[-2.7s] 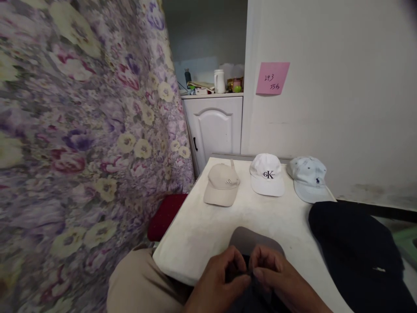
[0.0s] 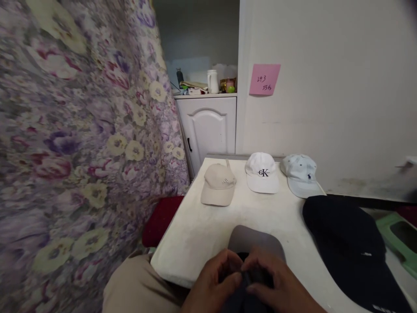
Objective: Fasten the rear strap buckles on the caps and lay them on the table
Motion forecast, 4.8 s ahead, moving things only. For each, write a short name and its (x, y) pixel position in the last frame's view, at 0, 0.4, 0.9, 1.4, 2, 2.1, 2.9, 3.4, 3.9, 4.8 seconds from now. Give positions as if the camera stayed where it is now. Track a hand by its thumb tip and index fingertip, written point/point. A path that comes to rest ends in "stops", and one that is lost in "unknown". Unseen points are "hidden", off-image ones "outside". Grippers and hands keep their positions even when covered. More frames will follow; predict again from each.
gray Always baseball cap: (251, 276) (249, 281) (248, 281) (250, 286) (262, 279) (264, 284) (267, 251) (267, 251) (265, 225) (262, 233)
left hand: (245, 279)/(242, 274) (243, 283)/(240, 286) (236, 280)/(240, 278) (249, 274)/(247, 289) (242, 267)/(240, 278) (240, 272)/(240, 281) unknown
right hand: (253, 293)/(243, 277) (250, 280)/(249, 275) (249, 271)/(251, 268) (247, 274)/(250, 272) (299, 294)/(287, 284) (303, 292)/(285, 280) (299, 291)/(287, 284) (285, 233)/(269, 221) (285, 207)/(269, 215) (280, 214)/(269, 214)

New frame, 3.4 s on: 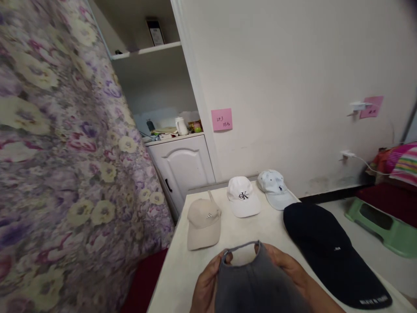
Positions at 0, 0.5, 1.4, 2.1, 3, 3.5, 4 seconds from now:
gray Always baseball cap: (254, 287) (254, 256) (257, 266) (259, 265) (261, 263) (267, 277) (265, 272)
left hand: (226, 257)/(230, 256) (224, 239)/(233, 238) (227, 242)/(237, 238) (226, 244)/(243, 240) (236, 260)/(232, 241) (238, 242)/(246, 243) (241, 268)/(236, 247)
right hand: (263, 260)/(250, 252) (268, 230)/(256, 244) (268, 237)/(259, 241) (280, 234)/(256, 240) (275, 228)/(259, 234) (282, 245)/(272, 247) (285, 260)/(281, 256)

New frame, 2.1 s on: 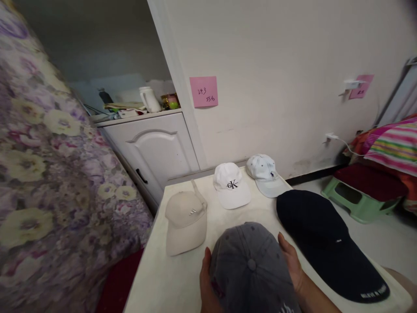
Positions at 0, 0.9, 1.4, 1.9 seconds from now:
gray Always baseball cap: (253, 271) (255, 268) (263, 284) (261, 280)
left hand: (213, 249)/(232, 240) (225, 270)/(219, 245) (227, 246)/(236, 245) (232, 281)/(224, 253)
right hand: (276, 232)/(248, 240) (269, 223)/(250, 231) (278, 242)/(266, 246) (283, 262)/(277, 255)

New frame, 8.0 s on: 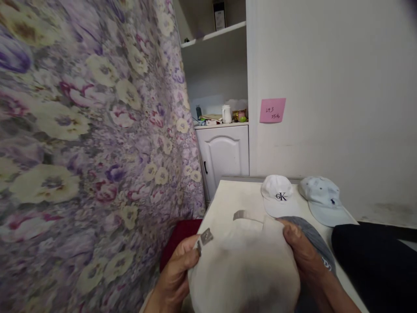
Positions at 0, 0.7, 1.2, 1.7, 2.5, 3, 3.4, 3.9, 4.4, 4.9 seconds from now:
beige baseball cap: (244, 270) outside outside outside outside outside outside outside outside outside
left hand: (200, 255)/(214, 247) outside outside outside outside outside outside outside outside outside
right hand: (280, 226)/(268, 239) outside (279, 310)/outside (275, 302)/outside outside outside outside outside outside outside

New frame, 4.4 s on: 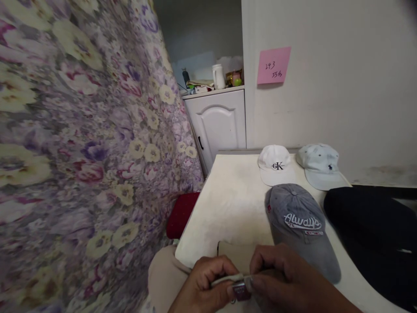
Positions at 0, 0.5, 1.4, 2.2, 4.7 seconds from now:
left hand: (243, 287)/(239, 296) (235, 298)/(241, 303) (247, 311)/(236, 307) (247, 307)/(236, 302) (256, 293)/(234, 296)
right hand: (250, 288)/(258, 293) (252, 289)/(257, 296) (256, 290)/(258, 294) (252, 294)/(257, 299) (258, 294)/(256, 289)

